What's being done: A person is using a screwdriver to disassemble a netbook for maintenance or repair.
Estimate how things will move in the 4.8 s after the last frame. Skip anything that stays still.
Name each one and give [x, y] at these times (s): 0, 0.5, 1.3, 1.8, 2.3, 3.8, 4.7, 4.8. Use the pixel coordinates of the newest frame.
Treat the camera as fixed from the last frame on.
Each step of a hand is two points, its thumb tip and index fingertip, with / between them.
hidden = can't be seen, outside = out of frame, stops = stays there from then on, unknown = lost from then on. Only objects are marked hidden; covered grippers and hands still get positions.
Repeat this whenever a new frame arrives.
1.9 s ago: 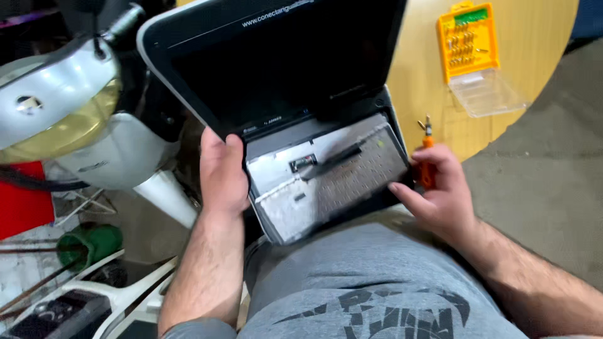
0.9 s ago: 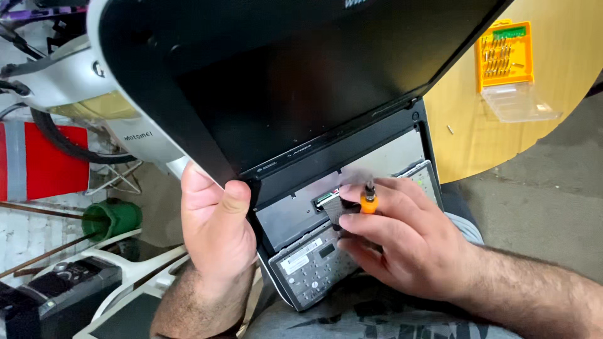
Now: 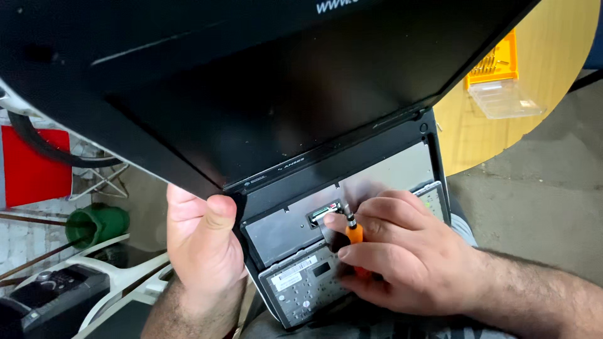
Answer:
black and white netbook: [316, 155] [327, 161] stops
orange screwdriver: [356, 240] [404, 230] [378, 190] [369, 191] [359, 183] [401, 270] [370, 278] [370, 279]
small metal screwdriver bit: [346, 206] [344, 215] hidden hidden hidden [341, 229] [333, 233] [333, 234]
left hand: [219, 203]/[208, 143] [233, 206]/[225, 151] [245, 212]/[238, 158] [249, 220]/[242, 180] [248, 218]/[242, 182] [240, 224]/[241, 216] [237, 215]/[221, 157] [235, 216]/[222, 161]
right hand: [338, 275]/[347, 255] [389, 252]/[370, 213] [354, 204]/[358, 191] [341, 207]/[356, 193] [336, 200]/[347, 189] [367, 279]/[382, 255] [345, 271]/[358, 271] [341, 268]/[369, 277]

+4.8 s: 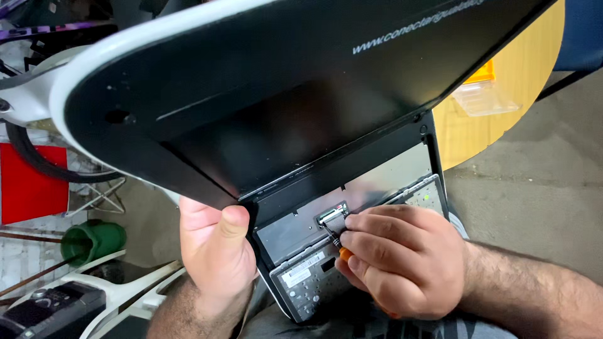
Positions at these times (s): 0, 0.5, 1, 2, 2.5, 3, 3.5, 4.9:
orange screwdriver: [363, 270] [361, 272] [366, 275] [342, 255] [398, 264] [400, 257] [398, 259] [384, 263]
small metal screwdriver bit: [327, 230] [327, 232] [328, 232] [326, 232] [345, 220] [349, 217] [352, 219] [344, 218]
left hand: [234, 213]/[220, 164] [237, 213]/[222, 158] [242, 215]/[240, 181] [236, 215]/[222, 165] [230, 219]/[213, 160] [230, 221]/[215, 163] [230, 220]/[212, 166] [224, 205]/[224, 151]
right hand: [335, 262]/[362, 268] [335, 267]/[358, 268] [334, 263]/[357, 260] [331, 259]/[360, 273] [363, 253]/[380, 244] [368, 247]/[387, 242] [367, 247]/[384, 246] [358, 249]/[377, 252]

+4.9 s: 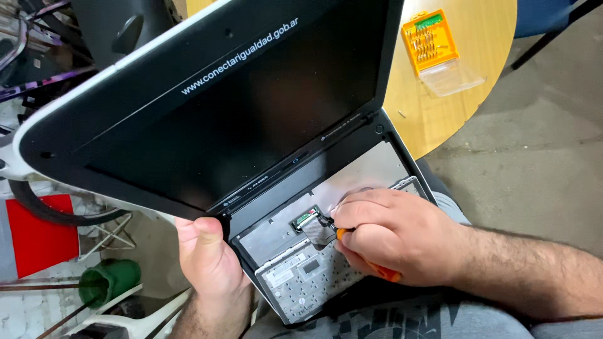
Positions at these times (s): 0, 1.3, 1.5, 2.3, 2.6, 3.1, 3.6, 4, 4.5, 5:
black and white netbook: [283, 165] [281, 168] [277, 166] [287, 159] [285, 160] [274, 159] [263, 161] [272, 157] [279, 158] [278, 163]
netbook keyboard: [330, 264] [329, 264] [331, 263] [360, 248] [366, 252] [454, 62] [439, 21] outside [409, 7] hidden
orange screwdriver: [363, 252] [353, 252] [369, 255] [404, 294] [419, 310] [521, 107] [470, 41] outside [429, 8] [433, 87]
left hand: [199, 223]/[198, 173] [202, 228]/[198, 180] [199, 229]/[191, 172] [224, 191]/[235, 175] [219, 191]/[222, 168] [211, 195]/[209, 172] [205, 194]/[217, 172] [208, 197]/[214, 166] [212, 198]/[210, 166] [212, 199]/[213, 179]
right hand: [337, 244]/[354, 243] [337, 246]/[352, 242] [343, 249]/[357, 244] [356, 288]/[370, 275] [370, 275]/[388, 281] [462, 110]/[503, 96] [443, 52]/[465, 39] [473, 17]/outside [422, 29]/[431, 19] unknown

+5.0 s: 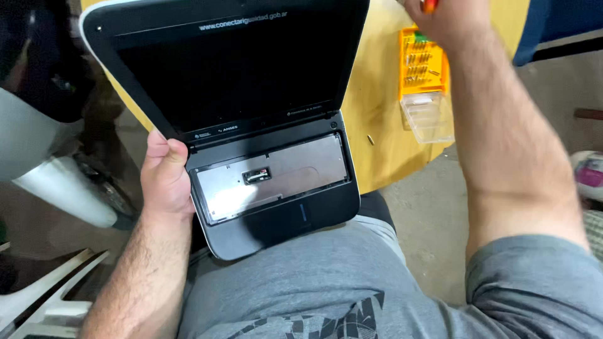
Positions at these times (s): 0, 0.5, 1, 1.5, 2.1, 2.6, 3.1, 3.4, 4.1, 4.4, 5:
black and white netbook: [256, 128] [293, 109] [313, 121] [308, 115] [307, 106] stops
orange screwdriver: [406, 95] [383, 171] [374, 188] [366, 186] [402, 188] [366, 206] [364, 189] [360, 202] [392, 109] [392, 121] [381, 127]
small metal screwdriver bit: hidden hidden hidden hidden [371, 176] [337, 193] [333, 191] [347, 194] [383, 106] stops
left hand: [175, 143]/[178, 120] [232, 112]/[236, 109] [263, 111]/[261, 113] [259, 101]/[254, 105] [270, 110]/[260, 103] [332, 194]/[335, 200] [328, 191]/[328, 198] [342, 195]/[339, 204] [316, 180]/[321, 177] stops

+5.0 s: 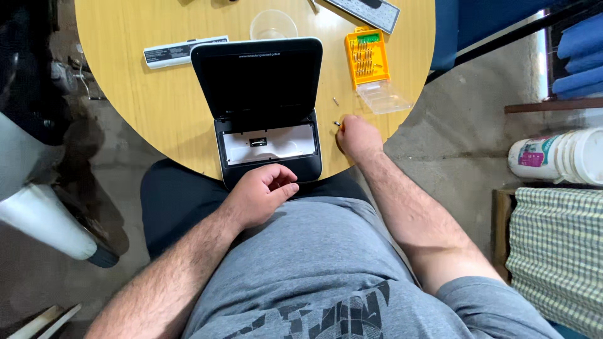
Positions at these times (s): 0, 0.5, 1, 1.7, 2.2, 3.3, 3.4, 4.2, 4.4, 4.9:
orange screwdriver: [339, 124] [320, 179] [327, 198] [327, 216] [334, 221] [342, 158] [337, 158] [321, 160] stops
small metal screwdriver bit: hidden [306, 184] [306, 208] [295, 228] [302, 232] [319, 158] [316, 157] [309, 156] [307, 156] hidden
left hand: [294, 187]/[297, 181] [304, 183]/[311, 177] [299, 199]/[303, 202] [293, 220]/[294, 222] [304, 224]/[299, 222] [252, 172]/[232, 142] [254, 182]/[233, 146] [249, 190]/[233, 150] [249, 189]/[232, 151] [252, 182]/[233, 149]
right hand: [340, 130]/[344, 132] [306, 183]/[307, 178] [304, 207]/[308, 193] [313, 223]/[314, 211] [319, 226]/[317, 219] [338, 162]/[341, 151] [333, 162]/[334, 152] [321, 162]/[312, 151] [320, 161]/[319, 145] [323, 162]/[316, 160]

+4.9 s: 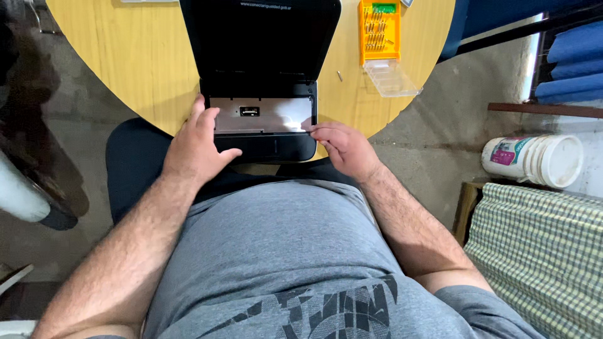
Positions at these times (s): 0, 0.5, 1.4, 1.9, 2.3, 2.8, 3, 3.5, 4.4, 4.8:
orange screwdriver: [320, 137] [320, 134] [318, 128] [324, 132] [320, 132] [323, 131] [325, 129] [330, 134] [335, 127] [342, 125]
left hand: [239, 154]/[219, 113] [323, 137]/[309, 137] [320, 137]/[314, 132] [320, 137]/[314, 134] [316, 134]/[314, 133] [318, 138]/[315, 133] [321, 137]/[313, 132] [322, 137]/[313, 133] [311, 140]/[307, 131] [310, 135]/[306, 133]
right hand: [319, 139]/[312, 136] [330, 131]/[314, 136] [322, 132]/[323, 125] [320, 137]/[323, 127] [316, 140]/[319, 122] [320, 139]/[323, 118] [321, 133]/[327, 124] [319, 137]/[327, 125] [335, 129]/[339, 115] [341, 127]/[343, 114]

